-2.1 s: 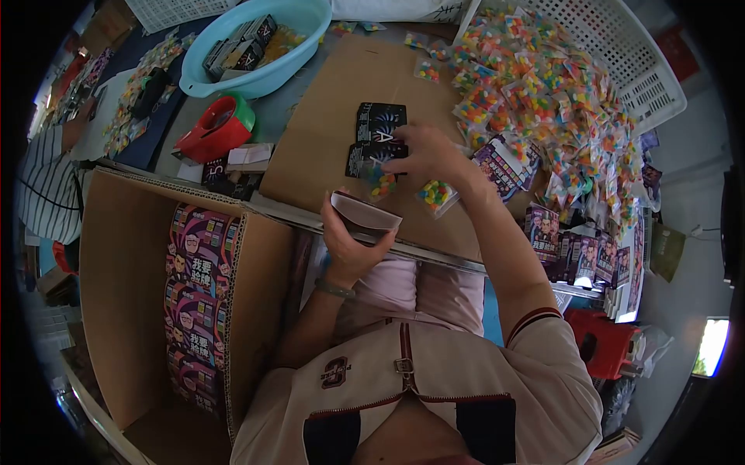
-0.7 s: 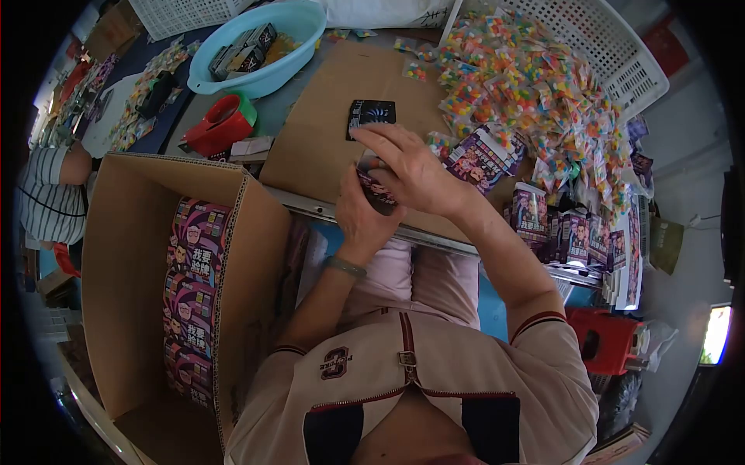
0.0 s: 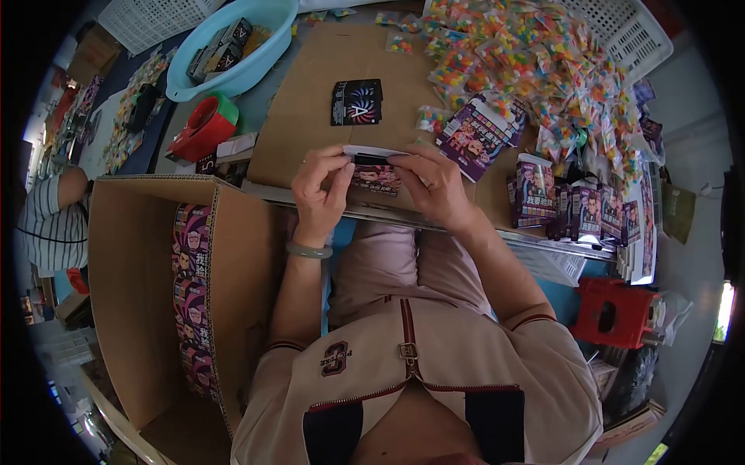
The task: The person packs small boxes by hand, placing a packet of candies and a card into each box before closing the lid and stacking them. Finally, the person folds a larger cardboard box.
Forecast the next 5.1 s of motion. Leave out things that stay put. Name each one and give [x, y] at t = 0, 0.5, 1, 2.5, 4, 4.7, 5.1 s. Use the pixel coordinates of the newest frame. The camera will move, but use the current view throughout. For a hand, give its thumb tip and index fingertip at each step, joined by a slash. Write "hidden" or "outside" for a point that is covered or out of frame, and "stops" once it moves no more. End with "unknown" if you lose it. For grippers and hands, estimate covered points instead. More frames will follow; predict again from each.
small purple printed box: [374, 172] [377, 172] [388, 174] [372, 153] [369, 157] [347, 158] [435, 171]
small purple printed box: [536, 189] [536, 189] [536, 189] [480, 166] [528, 191] [563, 210] [563, 210]
left hand: [352, 168]/[346, 156] [360, 173]/[363, 158] [360, 172]/[361, 156] [373, 152]/[359, 123] [503, 165]/[505, 159] [339, 139]/[304, 131] [424, 150]/[408, 146]
right hand: [399, 171]/[394, 159] [395, 182]/[391, 164] [403, 191]/[403, 168] [472, 175]/[472, 168] [528, 197]/[537, 179] [507, 200]/[519, 176] [494, 217]/[505, 189]

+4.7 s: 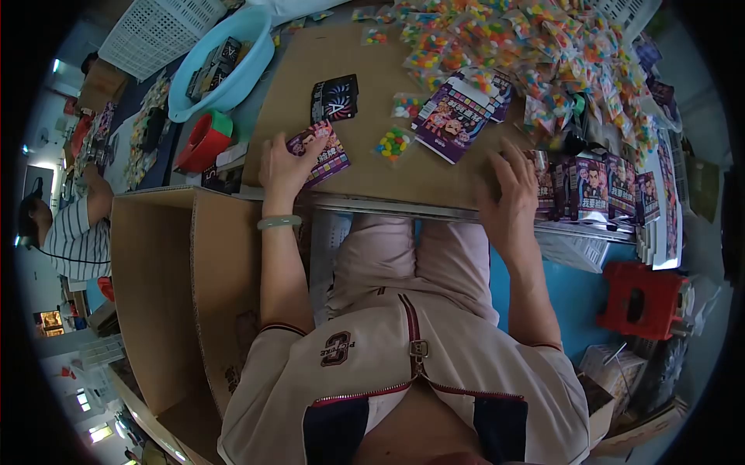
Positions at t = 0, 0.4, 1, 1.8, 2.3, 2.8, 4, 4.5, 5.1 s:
small purple printed box: [319, 155] [389, 156] [526, 170] [532, 180] stops
small purple printed box: [453, 120] [453, 120] [458, 125] [425, 154] [402, 212] [393, 267] [363, 236] [316, 180] [322, 175]
clear packet of colorful candies: [392, 144] [392, 144] [392, 144] [392, 144] [392, 144] [392, 144] [392, 144] [369, 136] [325, 121]
left hand: [314, 137]/[283, 134] [381, 136]/[368, 135] [455, 108]/[431, 93] [411, 155]/[410, 125] [375, 196]/[378, 176] [373, 249]/[373, 246] [323, 204]/[334, 201] [347, 180]/[270, 162] [346, 177]/[278, 156]
right hand: [483, 179]/[493, 150] [460, 197]/[464, 165] [515, 182]/[531, 160] [428, 154]/[431, 142] [420, 192]/[429, 179] [407, 252]/[408, 240] [397, 239]/[369, 222] [367, 150]/[362, 127] [333, 122]/[335, 104]

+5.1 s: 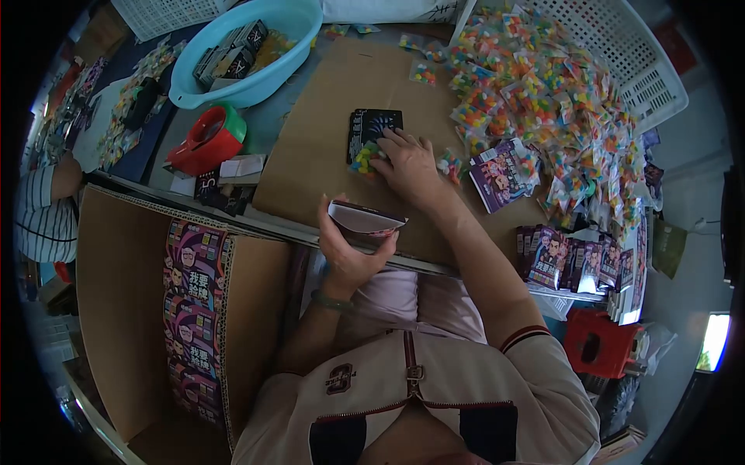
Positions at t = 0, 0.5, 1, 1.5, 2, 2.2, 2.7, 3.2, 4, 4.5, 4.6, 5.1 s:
small purple printed box: [365, 224] [365, 225] [365, 224] [374, 207] [361, 228] [355, 212] [382, 218] [385, 224] [398, 226] [538, 243] [536, 242] [552, 254]
small purple printed box: [501, 176] [501, 176] [501, 176] [501, 176] [501, 176] [501, 176] [501, 176] [501, 176] [501, 176] [501, 176] [518, 167] [490, 173]
clear packet of colorful candies: [368, 158] [370, 186] [378, 189] [398, 186] hidden hidden hidden hidden hidden hidden hidden hidden
black printed cards: [375, 130] [369, 167] [367, 186] [380, 187] [360, 195] [354, 198] [385, 210] hidden hidden hidden hidden hidden
left hand: [392, 232]/[325, 195] [391, 233]/[323, 197] [392, 232]/[326, 197] [396, 223]/[330, 187] [410, 230]/[336, 184] [403, 228]/[322, 190] [360, 226]/[356, 216] [364, 228]/[364, 218] [388, 223]/[392, 209] [554, 209]/[550, 200] [533, 178]/[526, 159] [498, 155]/[490, 141]
right hand: [376, 161]/[381, 142] [381, 171]/[388, 139] [378, 198]/[387, 171] [411, 194]/[389, 169] [382, 224]/[373, 213] [390, 223]/[384, 206] [411, 225]/[420, 209] [417, 237]/[415, 222] [436, 258]/[436, 236] [536, 258]/[569, 231] [536, 256]/[566, 232] [539, 248]/[563, 225]

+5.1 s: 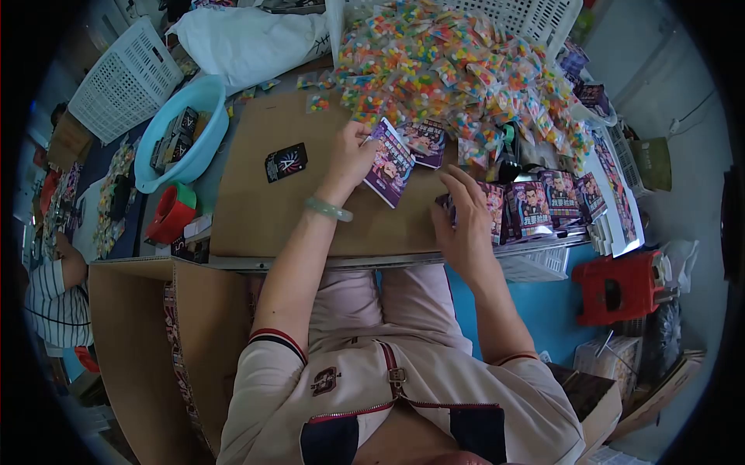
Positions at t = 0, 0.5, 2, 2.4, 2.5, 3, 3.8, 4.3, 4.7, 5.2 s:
small purple printed box: [388, 162] [334, 238] [369, 316] [376, 314] [377, 314] [351, 311] [318, 280] [279, 237] stops
clear packet of colorful candies: [353, 171] [353, 171] [353, 171] [353, 171] [353, 171] [353, 171] [353, 171] [349, 169] [294, 163] [298, 171]
left hand: [377, 143]/[368, 135] [313, 234]/[304, 212] [348, 301]/[350, 295] [354, 292]/[359, 285] [357, 296]/[362, 287] [337, 287]/[338, 278] [276, 261]/[283, 256] [305, 239]/[246, 228] stops
right hand: [436, 206]/[447, 174] [345, 220]/[343, 213] [374, 293]/[377, 290] [383, 292]/[386, 291] [385, 294]/[387, 292] [374, 294]/[364, 281] [339, 274]/[310, 263] [338, 189]/[337, 174] [295, 172]/[300, 157] [289, 181]/[294, 159]

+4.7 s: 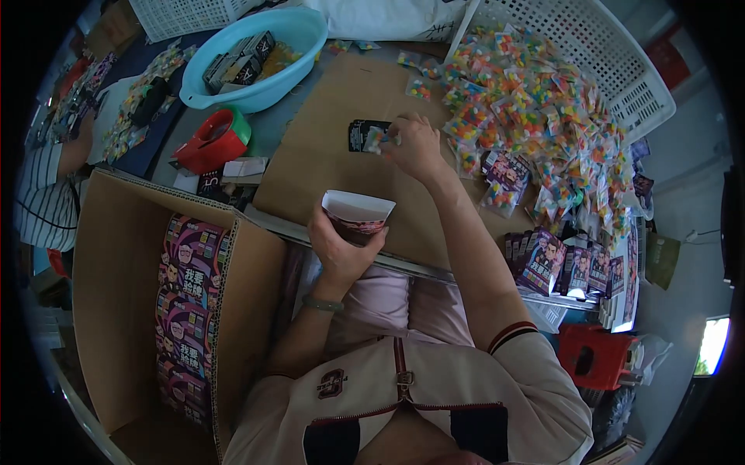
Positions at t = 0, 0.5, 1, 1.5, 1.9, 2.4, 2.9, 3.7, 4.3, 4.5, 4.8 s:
small purple printed box: [356, 219] [357, 213] [381, 207] [383, 217] [396, 220] [405, 235] [404, 239] [408, 243] [439, 250] [513, 256] [552, 266]
clear packet of colorful candies: [378, 139] [383, 151] [440, 172] hidden hidden hidden hidden hidden hidden hidden hidden
black printed cards: [368, 136] [372, 147] [428, 175] [387, 203] [393, 206] [400, 225] hidden hidden hidden hidden hidden
left hand: [382, 229]/[325, 196] [382, 226]/[325, 194] [401, 231]/[351, 187] [406, 230]/[352, 193] [407, 233]/[358, 200] [382, 233]/[376, 223] [387, 233]/[392, 221] [390, 240]/[395, 229] [403, 233]/[408, 220] [490, 221]/[492, 211] [551, 230]/[548, 229]
right hand: [385, 152]/[395, 138] [380, 160]/[391, 139] [437, 187]/[445, 165] [409, 208]/[384, 187] [421, 219]/[429, 204] [427, 235]/[430, 218] [422, 238]/[420, 227] [431, 245]/[430, 234] [459, 250]/[469, 234] [562, 281]/[571, 275] [612, 314]/[617, 311]

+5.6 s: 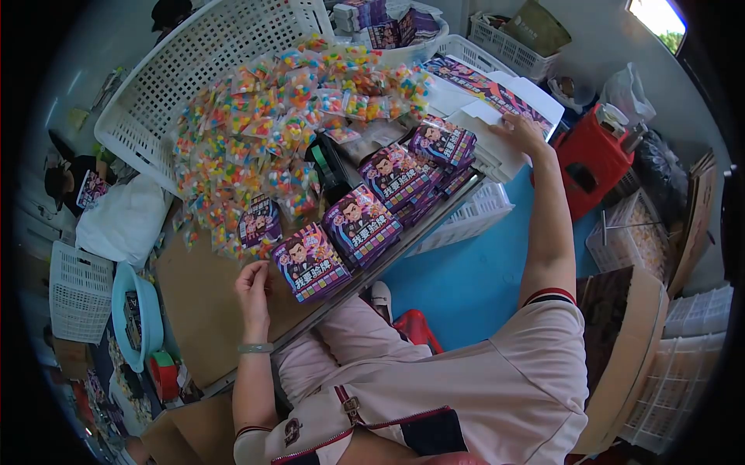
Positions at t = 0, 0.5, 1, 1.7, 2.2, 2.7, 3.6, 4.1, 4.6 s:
large purple and white display box: [495, 96] [494, 94] [508, 80] [121, 228] [170, 318] [190, 321] [196, 320] [209, 311] [217, 306]
left hand: [262, 264]/[266, 262] [255, 267]/[260, 265] [244, 273]/[249, 271] [75, 309]/[53, 271] [135, 406]/[114, 368] [147, 367]/[138, 357] [220, 353]/[194, 340] [217, 340]/[200, 319] [221, 335]/[215, 325]
right hand: [489, 129]/[504, 121] [488, 127]/[484, 111] [522, 86]/[516, 73] [103, 291]/[46, 287] [169, 218]/[153, 191] [184, 294]/[189, 290] [159, 279]/[177, 275] [184, 263]/[179, 250] [205, 268]/[196, 244]

